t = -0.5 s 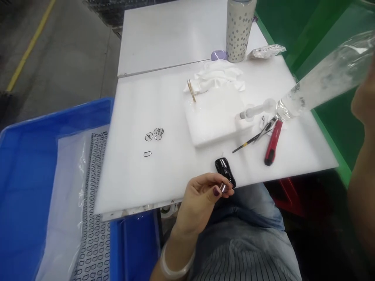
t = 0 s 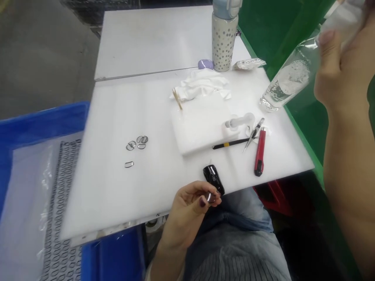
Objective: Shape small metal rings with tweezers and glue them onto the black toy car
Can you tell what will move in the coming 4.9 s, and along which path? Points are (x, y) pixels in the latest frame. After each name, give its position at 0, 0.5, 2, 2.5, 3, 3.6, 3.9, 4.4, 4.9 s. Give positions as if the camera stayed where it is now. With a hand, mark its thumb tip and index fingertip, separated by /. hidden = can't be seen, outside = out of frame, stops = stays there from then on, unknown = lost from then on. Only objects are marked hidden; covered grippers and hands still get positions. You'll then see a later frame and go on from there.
black toy car: (213, 178) (213, 178) (210, 178) (209, 179) (208, 180) (208, 180) (209, 182) (213, 189) (268, 213)
small white wiping tissue: hidden (231, 198) (230, 189) (233, 190) (233, 190) (235, 188) (220, 191) (250, 140) (259, 149)
small metal ring: (210, 198) (200, 197) hidden hidden hidden hidden hidden hidden hidden
left hand: (209, 199)/(212, 193) (211, 200)/(212, 195) (215, 190)/(214, 185) (210, 189)/(207, 180) (210, 187)/(209, 181) (214, 196)/(209, 175) (209, 190)/(213, 172) (215, 193)/(213, 174) (250, 199)/(246, 184)

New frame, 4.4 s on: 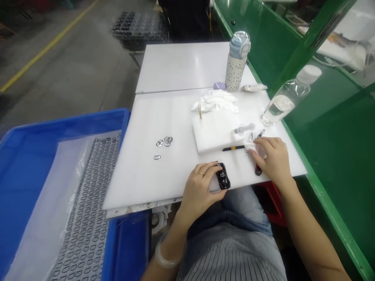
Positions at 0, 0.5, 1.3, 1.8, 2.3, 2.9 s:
black toy car: (223, 176) (260, 185) hidden hidden hidden hidden
small white wiping tissue: (252, 144) (270, 135) stops
left hand: (221, 186)/(222, 170) (251, 191)/(248, 174) (274, 236)/(266, 230) unknown
right hand: (252, 149)/(255, 146) (259, 192)/(247, 182) unknown

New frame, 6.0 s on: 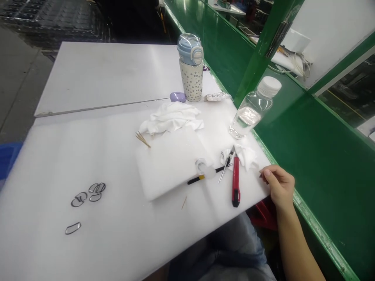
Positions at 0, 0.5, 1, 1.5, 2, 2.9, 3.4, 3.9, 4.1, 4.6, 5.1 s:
silver tweezers: (227, 163) (227, 163) (239, 166) (206, 239) (242, 195) (234, 221) (230, 236) (220, 238) (218, 239) stops
black tweezers with yellow band: (203, 176) (203, 176) (203, 176) (203, 176) (228, 239) (208, 239) (210, 234) (211, 238) (210, 240) (209, 236) (212, 240)
right hand: (264, 169)/(260, 175) (237, 174)/(227, 178) (249, 168)/(242, 176) (225, 190)/(217, 188) (243, 202)/(230, 206) (238, 280)/outside (232, 238)/(223, 234) (221, 239)/(214, 236) (219, 241)/(212, 237) (219, 239)/(212, 237) (221, 239)/(211, 239)

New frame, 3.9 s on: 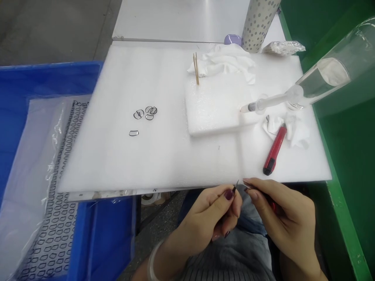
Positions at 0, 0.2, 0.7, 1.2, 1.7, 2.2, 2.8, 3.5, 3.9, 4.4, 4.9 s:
silver tweezers: (252, 188) (250, 188) (249, 187) (249, 187) (250, 193) (252, 200) (251, 202) (249, 198) (248, 197) (265, 196) (254, 200)
black tweezers with yellow band: (234, 189) (234, 189) (232, 187) (234, 191) (238, 199) (240, 205) (242, 207) (239, 202) (238, 200) (239, 202) (240, 204)
left hand: (234, 187)/(235, 216) (235, 188)/(232, 218) (232, 185)/(235, 212) (227, 195)/(237, 201) (230, 203)/(239, 200) (237, 203)/(239, 215) (239, 207)/(238, 221) (234, 201)/(237, 217) (233, 198)/(234, 218) (234, 202)/(236, 219) (234, 205)/(233, 231)
right hand: (251, 191)/(246, 184) (249, 191)/(243, 184) (248, 190)/(243, 184) (250, 191)/(244, 184) (257, 195)/(247, 192) (255, 205)/(243, 199) (252, 204)/(243, 204) (247, 199)/(239, 196) (246, 195)/(238, 193) (263, 197)/(256, 187) (250, 202)/(248, 195)

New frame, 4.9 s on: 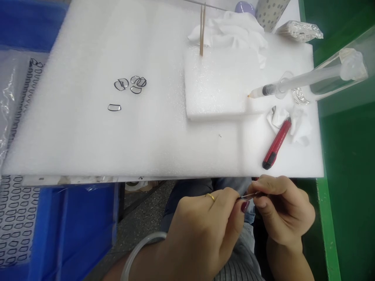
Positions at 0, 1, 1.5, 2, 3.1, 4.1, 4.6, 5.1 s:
silver tweezers: (255, 195) (254, 200) (250, 201) (274, 192) hidden hidden (333, 269) (289, 212)
black tweezers with yellow band: (239, 199) hidden hidden hidden hidden hidden (288, 257) (264, 219)
left hand: (235, 200)/(232, 227) (234, 202)/(227, 235) (234, 203)/(225, 238) (232, 195)/(237, 221) unknown
right hand: (252, 198)/(251, 191) (248, 200)/(250, 199) (246, 200)/(251, 206) (267, 196)/(266, 184) unknown

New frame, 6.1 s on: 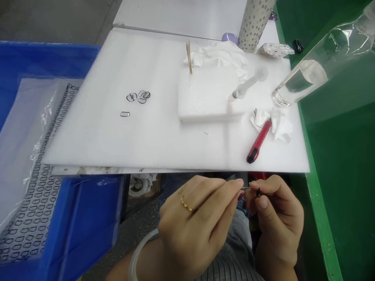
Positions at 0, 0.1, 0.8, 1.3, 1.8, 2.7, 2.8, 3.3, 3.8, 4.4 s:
silver tweezers: (254, 190) (255, 191) (257, 192) (252, 182) (247, 170) (236, 186) (236, 186) (237, 194) (238, 198) (239, 198)
black tweezers with yellow band: hidden hidden hidden (239, 181) (227, 187) (203, 199) (203, 200) (201, 206) (205, 206) (205, 207)
left hand: (229, 189)/(238, 184) (233, 191)/(241, 184) (236, 191)/(245, 185) (231, 182)/(234, 183) (225, 174)/(227, 184) (223, 184)/(227, 203) (222, 184)/(227, 203) (228, 188)/(232, 213) (230, 192)/(231, 217) (234, 194)/(231, 222)
right hand: (258, 195)/(253, 189) (261, 195)/(255, 190) (262, 194)/(254, 189) (260, 187)/(255, 186) (249, 167)/(247, 164) (236, 182)/(231, 178) (235, 183)/(230, 178) (242, 184)/(232, 181) (243, 189)/(231, 189) (247, 192)/(235, 189)

